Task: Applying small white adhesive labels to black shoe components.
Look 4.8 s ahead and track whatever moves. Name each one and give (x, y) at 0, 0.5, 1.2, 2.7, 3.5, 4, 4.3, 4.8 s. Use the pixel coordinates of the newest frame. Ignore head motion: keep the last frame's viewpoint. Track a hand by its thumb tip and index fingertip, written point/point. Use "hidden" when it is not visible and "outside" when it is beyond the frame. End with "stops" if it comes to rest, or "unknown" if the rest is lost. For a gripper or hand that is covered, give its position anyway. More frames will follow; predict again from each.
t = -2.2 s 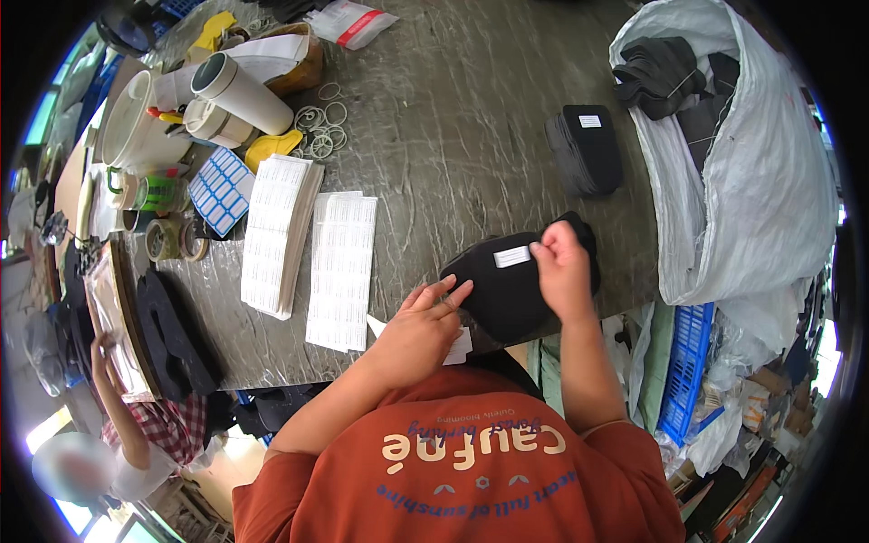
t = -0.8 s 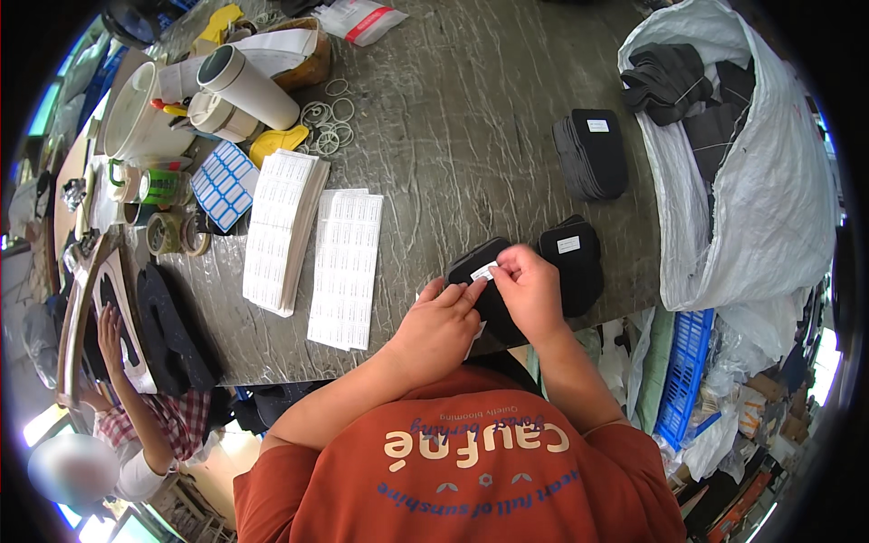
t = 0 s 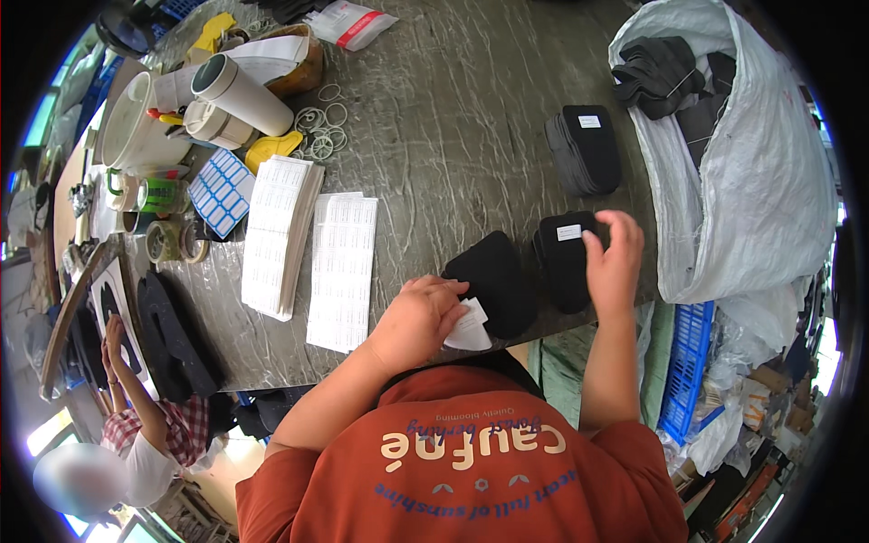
small white label sheet: (467, 327) (466, 340) (470, 338) (453, 344) (460, 349) (393, 335) stops
small white adhesive label: hidden (489, 267) (481, 266) (569, 238) stops
small white adhesive label: hidden hidden hidden (501, 287) (491, 266) (479, 273) stops
left hand: (459, 314)/(455, 308) (469, 330)/(456, 323) (473, 327)/(461, 318) (452, 318)/(437, 321) (474, 339)/(457, 331) stops
right hand: (586, 231)/(592, 223) (499, 265)/(503, 267) (491, 262)/(494, 264) (504, 287)/(512, 291) (501, 256)/(506, 259) (489, 267)/(494, 271) stops

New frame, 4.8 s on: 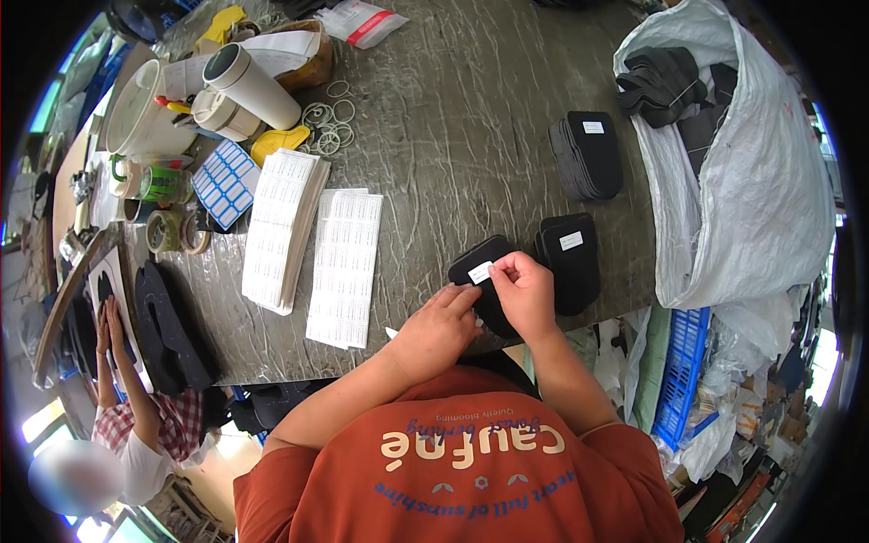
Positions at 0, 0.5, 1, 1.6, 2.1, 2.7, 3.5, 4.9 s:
small white label sheet: (392, 334) (398, 334) (453, 354) (458, 321) (453, 299) (459, 347) (400, 317) (466, 316)
black fabric shoe piece: (487, 288) (487, 288) (492, 287) (584, 245) (588, 253) (588, 253) (588, 253) hidden
small white adhesive label: (481, 273) (482, 268) (489, 267) (579, 229) (580, 231) (580, 231) (580, 231) hidden
small white adhesive label: hidden hidden hidden hidden hidden (484, 273) (479, 269) (585, 237)
left hand: (475, 338)/(460, 327) (475, 330)/(465, 315) (463, 334)/(454, 325) (450, 274)/(428, 302) (453, 293)/(444, 287) (462, 334)/(450, 324) (463, 326)/(458, 316) (457, 294)/(448, 302)
right hand: (490, 268)/(494, 273) (488, 264)/(509, 246) (510, 257)/(520, 260) (552, 267)/(569, 237) (461, 311)/(470, 290) (493, 267)/(496, 267) (486, 263)/(499, 243) (503, 298)/(509, 290)

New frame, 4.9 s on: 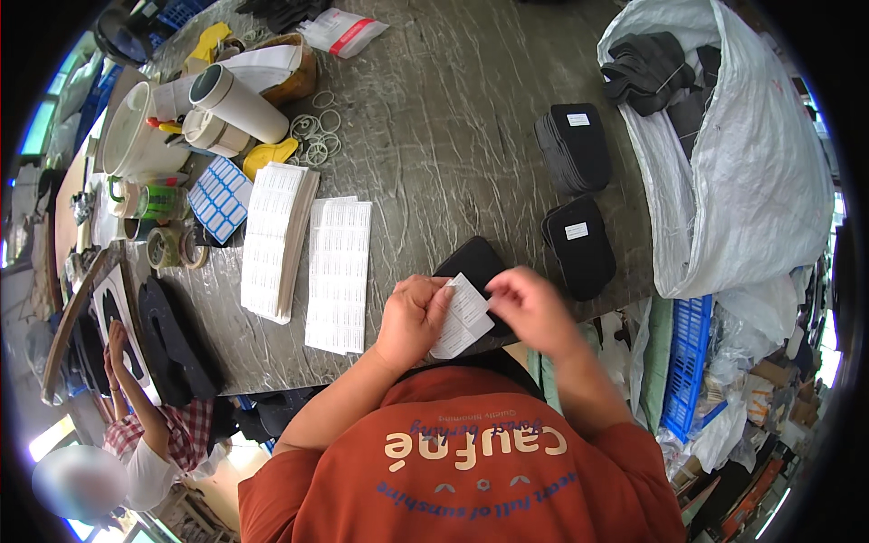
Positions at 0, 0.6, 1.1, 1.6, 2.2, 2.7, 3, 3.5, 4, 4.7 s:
small white label sheet: (460, 316) (457, 342) (391, 330) (459, 345) (448, 346) (460, 339) (447, 364) (439, 331) (386, 327) (380, 326)
black fabric shoe piece: (475, 267) (475, 267) (475, 267) (476, 288) (472, 292) (588, 246) stops
black fabric shoe piece: hidden hidden hidden hidden hidden (487, 284) (475, 287) (460, 283) stops
small white adhesive label: hidden (467, 278) (467, 273) (472, 270) (469, 275) (590, 218) stops
left hand: (450, 295)/(442, 303) (461, 333)/(446, 329) (462, 333)/(451, 322) (457, 330)/(451, 323) (447, 317)/(447, 314) (453, 317)/(451, 319) (459, 339)/(453, 339) (429, 306)/(425, 309) (450, 342)/(439, 336) (444, 338)/(446, 327)
right hand: (497, 297)/(503, 289) (474, 271)/(477, 269) (474, 269)/(483, 253) (491, 249)/(501, 247) (490, 263)/(493, 264) (610, 226)/(625, 218) (483, 296)/(502, 254) (457, 311)/(460, 301) (479, 279)/(484, 279) (476, 278)/(484, 270)

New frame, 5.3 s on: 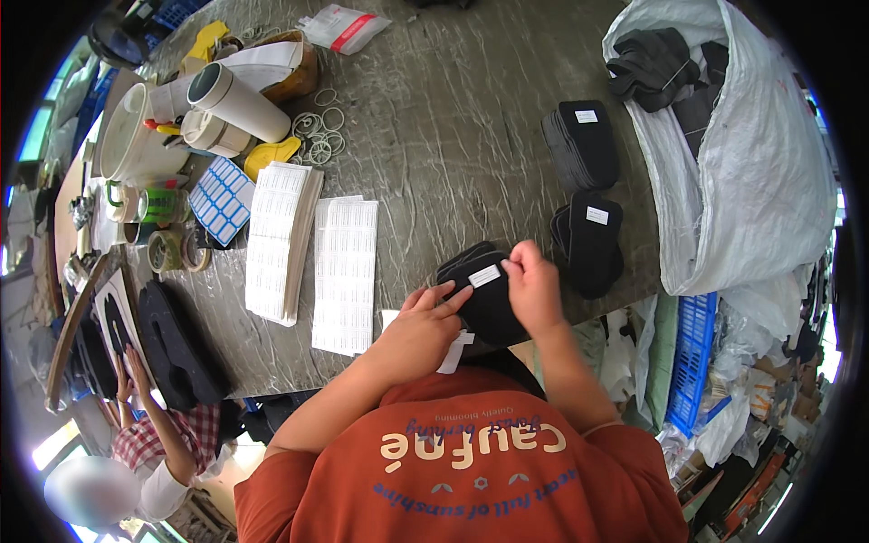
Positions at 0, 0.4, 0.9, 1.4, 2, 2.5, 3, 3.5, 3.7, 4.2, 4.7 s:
small white label sheet: (452, 352) (453, 331) (440, 352) (454, 352) (388, 340) (441, 346) (449, 313) (434, 313) (418, 332) (383, 335) (381, 330)
black fabric shoe piece: (490, 295) (590, 243) (590, 243) (590, 243) (590, 243) (590, 243) hidden hidden hidden hidden hidden
black fabric shoe piece: hidden (478, 279) (478, 279) (478, 279) (478, 279) (498, 289) (588, 248) stops
small white adhesive label: (483, 276) (588, 223) (588, 223) (588, 223) (588, 223) (588, 223) hidden hidden hidden hidden hidden
small white adhesive label: hidden hidden (459, 307) (470, 283) (470, 278) (487, 266) (585, 230) stops
left hand: (450, 335)/(449, 328) (454, 312)/(446, 314) (442, 305)/(430, 323) (459, 344)/(446, 337) (465, 335)/(456, 325) (442, 330)/(435, 325) (429, 279)/(427, 293) (423, 293)/(413, 303) (418, 309)/(403, 314) (457, 337)/(448, 327) (454, 331)/(449, 321)
right hand: (505, 261)/(515, 260) (561, 252)/(566, 240) (471, 303)/(478, 304) (480, 275)/(483, 274) (477, 272)/(490, 251) (510, 252)/(522, 251) (453, 321)/(458, 290) (457, 312)/(462, 301) (477, 286)/(481, 286) (477, 274)/(478, 276) (478, 275)/(480, 275)

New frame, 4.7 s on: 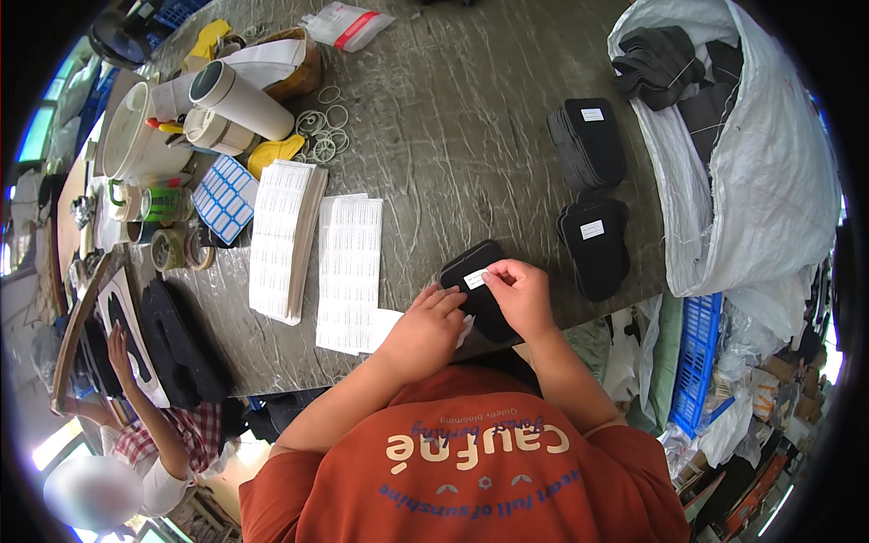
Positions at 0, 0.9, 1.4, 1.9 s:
small white label sheet: (387, 329) (386, 330) (448, 347) (460, 321)
black fabric shoe piece: (482, 291) (482, 291) (488, 291) (598, 241)
small white adhesive label: (477, 278) (476, 274) (478, 273) (598, 219)
left hand: (460, 330)/(455, 320) (461, 331)/(458, 317) (451, 334)/(447, 327) (450, 302)/(446, 305)
right hand: (484, 274)/(487, 274) (481, 270)/(498, 248) (499, 258)/(508, 262) (536, 272)/(543, 259)

